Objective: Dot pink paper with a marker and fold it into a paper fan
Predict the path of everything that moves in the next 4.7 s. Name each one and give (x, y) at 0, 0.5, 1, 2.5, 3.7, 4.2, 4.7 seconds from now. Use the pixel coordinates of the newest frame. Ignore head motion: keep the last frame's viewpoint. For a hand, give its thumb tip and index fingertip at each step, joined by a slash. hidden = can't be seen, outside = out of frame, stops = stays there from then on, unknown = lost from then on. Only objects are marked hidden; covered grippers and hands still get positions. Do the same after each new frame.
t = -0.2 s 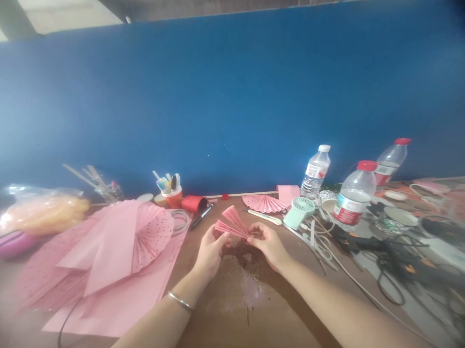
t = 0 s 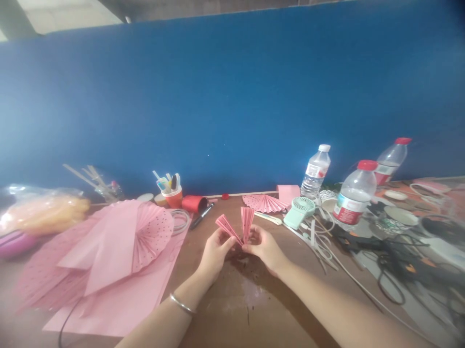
pleated pink paper strip: (240, 235) (242, 238) (245, 240) (239, 245) (247, 233) (261, 229) (265, 229)
left hand: (235, 237)/(235, 234) (237, 240)/(233, 233) (243, 252)/(244, 243) (247, 256)/(246, 252) (237, 242)/(238, 240) (220, 231)/(217, 221) (201, 209)/(178, 195)
right hand: (242, 247)/(243, 230) (249, 237)/(251, 233) (255, 232)/(257, 227) (243, 251)/(243, 247) (247, 236)/(247, 233) (266, 227)/(280, 215) (268, 231)/(281, 214)

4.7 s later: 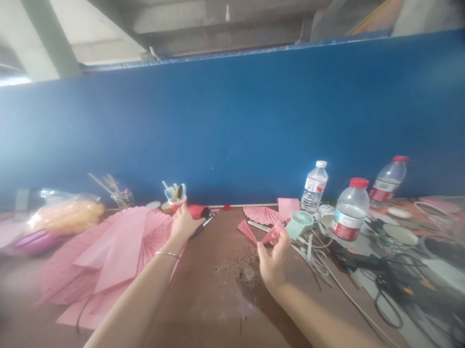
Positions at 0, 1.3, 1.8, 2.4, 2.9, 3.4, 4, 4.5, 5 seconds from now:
red thread spool: (196, 212) (232, 232) (231, 242) (248, 267) (259, 273) (245, 258) (225, 230) (199, 220) (201, 222)
black and white marker: (206, 223) (219, 239) (220, 238) stops
left hand: (204, 217)/(184, 203) (232, 248)/(223, 217) (229, 257)/(228, 221) (240, 291)/(245, 234) (246, 259)/(247, 233) (245, 277)/(250, 245) (226, 239)/(219, 215) (208, 223)/(199, 220) (208, 222)/(201, 218)
right hand: (264, 242)/(277, 225) (247, 239)/(243, 232) (254, 231)/(255, 237) (274, 211)/(276, 216) (288, 205)/(289, 209) (368, 184)/(373, 183) (443, 181)/(459, 181) unknown

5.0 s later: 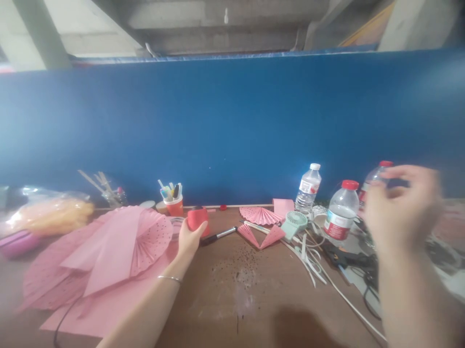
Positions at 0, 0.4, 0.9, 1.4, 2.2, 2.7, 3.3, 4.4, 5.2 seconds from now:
red thread spool: (198, 222) (212, 224) (216, 226) (221, 236) (223, 242) stops
white utility knife: (258, 227) (258, 227) (258, 227) (258, 227) (253, 224) (253, 227) (237, 246) (240, 255) (243, 257)
left hand: (205, 223)/(197, 219) (221, 229)/(212, 220) (225, 234)/(210, 218) (226, 240)/(216, 221) (234, 248)/(235, 253) (241, 255)/(245, 259) (243, 259)/(248, 264) unknown

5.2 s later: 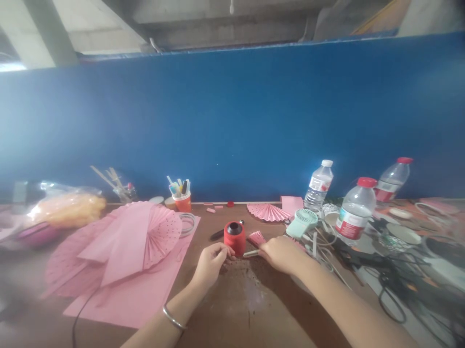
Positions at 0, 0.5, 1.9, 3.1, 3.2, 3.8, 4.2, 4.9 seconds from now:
red thread spool: (234, 239) (234, 239) (234, 239) (234, 239) (237, 239) (209, 211) stops
white utility knife: (254, 253) (255, 254) (256, 268) (291, 243) (285, 235) (285, 234) (286, 235) (288, 236)
left hand: (229, 250)/(231, 256) (228, 249)/(234, 254) (237, 236)/(244, 237) (242, 225)/(240, 212) (239, 243)/(240, 219) (213, 210)/(205, 200) (237, 205)/(235, 194) (238, 227)/(239, 232)
right hand: (260, 251)/(267, 254) (267, 254)/(267, 259) (266, 262)/(274, 269) (268, 207)/(266, 217) (274, 201)/(271, 212) (281, 204)/(277, 214) (272, 213)/(271, 223) (270, 214)/(277, 225)

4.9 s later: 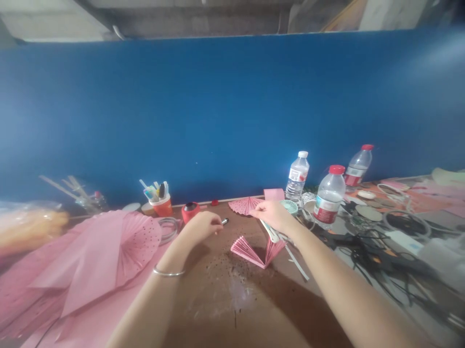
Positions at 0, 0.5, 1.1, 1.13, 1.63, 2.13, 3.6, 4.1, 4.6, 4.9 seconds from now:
pleated pink paper strip: (260, 257) (260, 257) (260, 257) (260, 257) (260, 257) (267, 260) (212, 242) (207, 243) (218, 245) (224, 246)
white utility knife: (270, 231) (268, 229) (266, 227) (266, 227) (271, 227) (278, 227) (242, 244) (236, 236) stops
left hand: (220, 228)/(221, 233) (252, 220)/(254, 222) (227, 214)/(227, 221) (229, 215)/(229, 222) (232, 217)/(233, 225) (259, 268)/(262, 264) (217, 232)/(217, 235) (214, 233)/(213, 236) unknown
right hand: (251, 211)/(258, 221) (248, 216)/(252, 225) (266, 201)/(264, 206) (264, 202)/(260, 204) (239, 219)/(239, 224) (255, 201)/(253, 207) (253, 216)/(254, 221) unknown

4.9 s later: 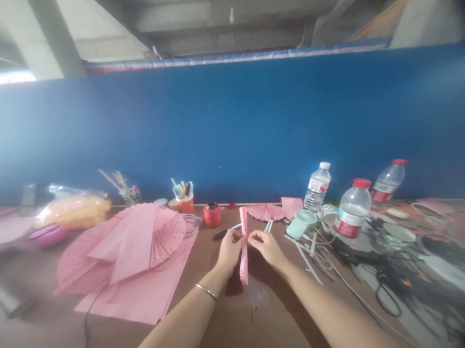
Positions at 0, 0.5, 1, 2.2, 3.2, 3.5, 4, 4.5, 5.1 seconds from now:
pleated pink paper strip: (244, 244) (248, 242) (246, 241) (249, 242) (253, 243) stops
left hand: (244, 239)/(242, 238) (246, 240)/(244, 236) (245, 242)/(246, 235) (248, 243)/(248, 236) (245, 238)/(245, 240) (241, 235)/(241, 236) (251, 239)/(252, 240) (249, 239)/(250, 242) (248, 241)/(251, 245)

